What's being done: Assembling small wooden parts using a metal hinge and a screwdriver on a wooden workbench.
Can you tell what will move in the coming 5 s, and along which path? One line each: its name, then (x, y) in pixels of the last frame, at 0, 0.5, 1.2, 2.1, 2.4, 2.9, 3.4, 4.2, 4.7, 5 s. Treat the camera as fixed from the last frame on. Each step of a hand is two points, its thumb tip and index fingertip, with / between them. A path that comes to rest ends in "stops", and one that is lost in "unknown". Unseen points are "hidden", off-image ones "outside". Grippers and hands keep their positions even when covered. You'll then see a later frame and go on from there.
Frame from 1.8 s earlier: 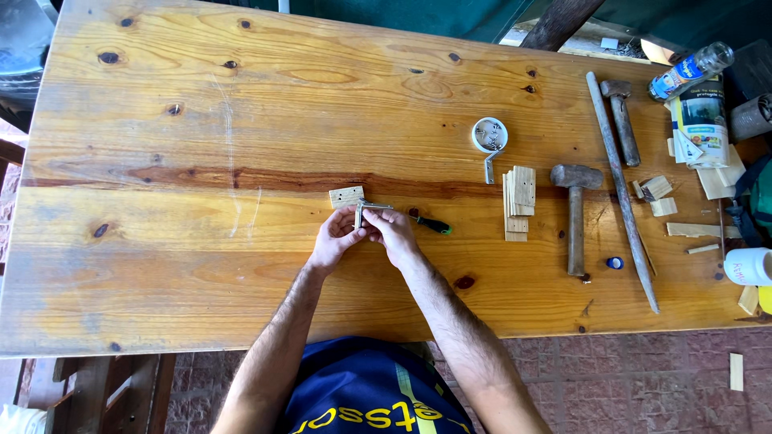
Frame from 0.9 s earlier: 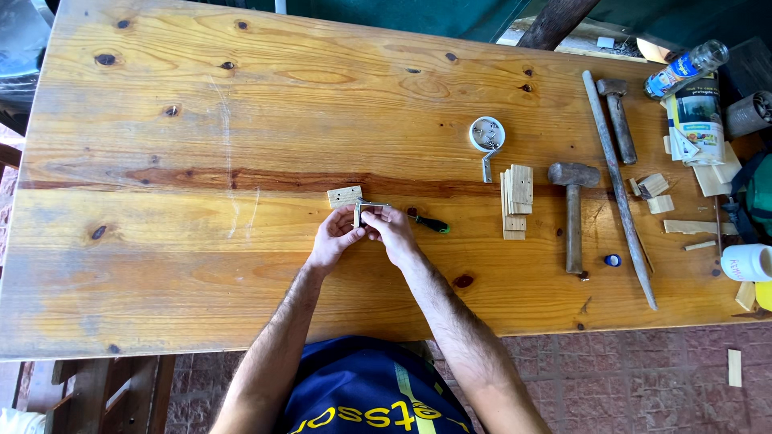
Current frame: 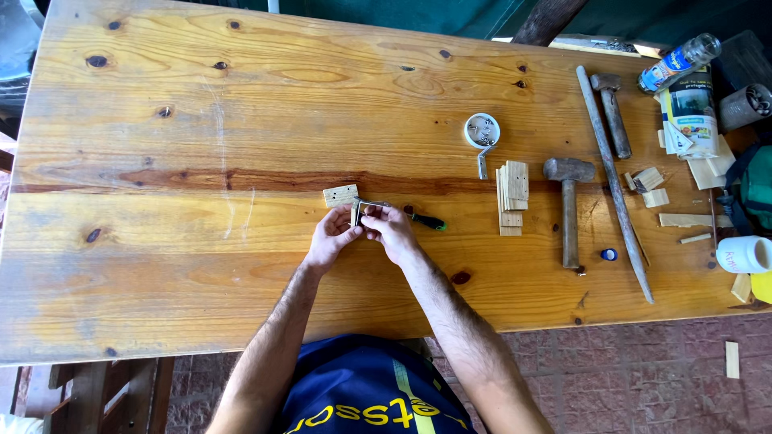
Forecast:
metal L-shaped bracket: (361, 203) (353, 201) (359, 204) (367, 224) (369, 223) (361, 230) (358, 239) stops
screwdriver with black and green handle: (411, 216) (411, 216) (411, 216) (411, 216) (411, 216) (411, 216) (406, 215) (411, 239) (411, 247) (413, 250)
left hand: (365, 230)/(356, 204) (357, 225)/(353, 207) (362, 230)/(357, 207) (337, 219)/(351, 206) (355, 227)/(351, 207) (363, 228)/(359, 213) (366, 231)/(359, 226) stops
right hand: (359, 215)/(364, 210) (388, 220)/(390, 214) (395, 228)/(399, 224) (377, 230)/(375, 220) (380, 235)/(378, 231) (371, 243)/(370, 238) (419, 226)/(422, 215) (424, 247)/(425, 241) (422, 251)/(423, 242) (424, 254)/(423, 240)

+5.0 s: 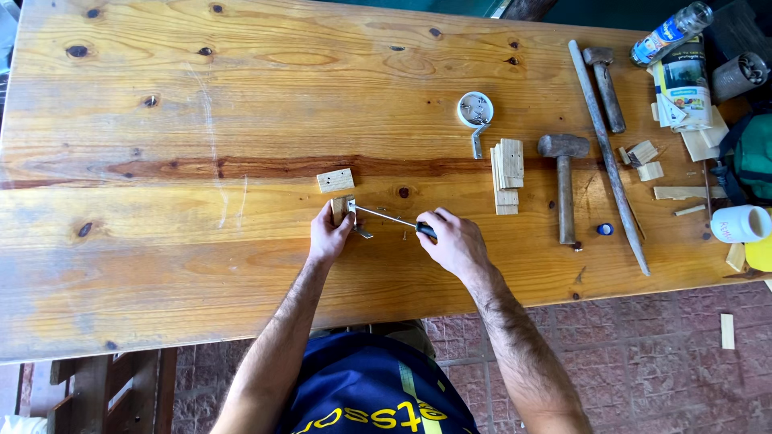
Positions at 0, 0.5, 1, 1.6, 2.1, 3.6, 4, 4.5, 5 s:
metal L-shaped bracket: (356, 224) (357, 226) (359, 226) (358, 226) (359, 227) (361, 229) (360, 229) (363, 235) (366, 238)
screwdriver with black and green handle: (408, 223) (407, 223) (407, 222) (407, 219) (409, 219) (399, 191) (381, 197) stops
right hand: (420, 235)/(419, 222) (417, 234)/(420, 224) (413, 231)/(421, 226) (414, 232)/(417, 217) (408, 230)/(423, 216) (407, 206)/(415, 195) (382, 206)/(388, 202) (357, 211)/(362, 210) (357, 213)/(362, 211)

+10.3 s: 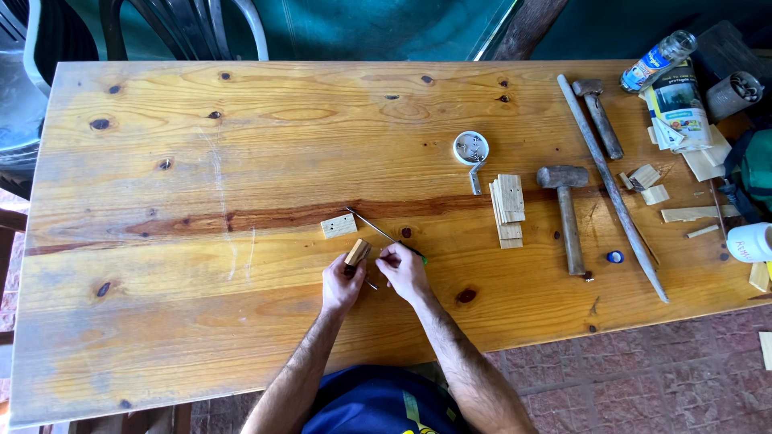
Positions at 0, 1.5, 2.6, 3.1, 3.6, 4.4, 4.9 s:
metal L-shaped bracket: (368, 281) (349, 282) hidden (354, 276) stops
left hand: (364, 262)/(360, 261) (349, 262)/(342, 261) (388, 256)/(392, 254) (394, 265)/(392, 261) (403, 280)/(403, 269) (408, 265)/(414, 258) (418, 276)/(414, 276)
right hand: (377, 261)/(379, 256) (408, 278)/(407, 274) (413, 271)/(413, 266) (418, 273)/(422, 270) (435, 279)/(437, 275) (452, 251)/(454, 248) (452, 235)/(452, 232)

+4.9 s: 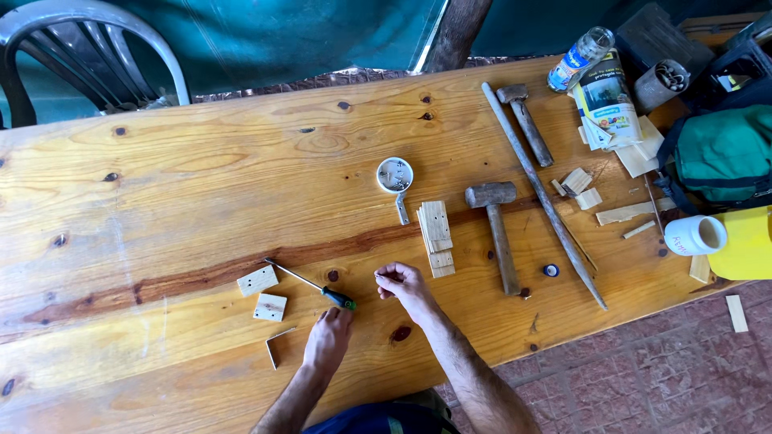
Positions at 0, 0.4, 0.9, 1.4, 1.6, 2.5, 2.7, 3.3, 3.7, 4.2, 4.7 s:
small wooden block with dark streak: (270, 307) (270, 307) (270, 307) (270, 307) (270, 307) (292, 294) (292, 298) (294, 274) (302, 266) (328, 256) (365, 252)
small drilled wooden block: (257, 281) (257, 281) (257, 281) (257, 281) (257, 281) (283, 273) (283, 273) (272, 274) (289, 280) (320, 277) (361, 271)
left hand: (353, 320)/(348, 321) (380, 205)/(380, 197) (398, 180)/(400, 175) (380, 167)/(387, 162) (366, 173)/(372, 167) (281, 286)/(274, 265) (279, 289)/(270, 266) (276, 290)/(267, 276) (297, 290)/(290, 269) (318, 275)/(317, 256) (355, 264)/(357, 253)
right hand: (376, 280)/(377, 275) (407, 199)/(409, 192) (409, 176)/(405, 170) (404, 168)/(400, 162) (386, 174)/(383, 169) (289, 305)/(291, 287) (291, 304)/(292, 284) (287, 280)/(292, 268) (294, 273)/(305, 259) (324, 263)/(331, 237) (368, 257)/(375, 235)

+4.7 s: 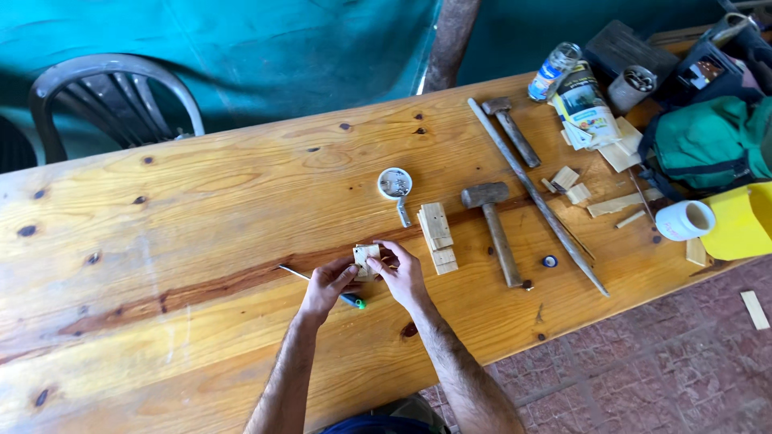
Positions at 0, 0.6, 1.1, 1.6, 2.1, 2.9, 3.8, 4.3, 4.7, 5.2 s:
small wooden block with dark streak: (367, 257) (433, 225) (431, 222) (429, 225) (428, 227) (447, 218) (447, 218) hidden hidden hidden
metal L-shaped bracket: (287, 342) (287, 342) (287, 342) (287, 342) (287, 342) (286, 318) (316, 288) (392, 222) (402, 210) (400, 212)
left hand: (357, 266)/(359, 257) (430, 228)/(423, 221) (429, 219)/(423, 213) (427, 223)/(421, 215) (422, 224)/(417, 217) (291, 308)/(291, 301) (318, 286)/(316, 279) (391, 229)/(389, 222) (396, 219)/(395, 200) (397, 216)/(396, 206)
right hand: (368, 257)/(374, 237) (447, 220)/(449, 216) (443, 215)/(447, 210) (441, 213)/(445, 209) (445, 213)/(448, 212) (351, 288)/(354, 285) (324, 290)/(322, 282) (395, 215)/(395, 211) (406, 206)/(403, 202) (403, 206)/(406, 199)

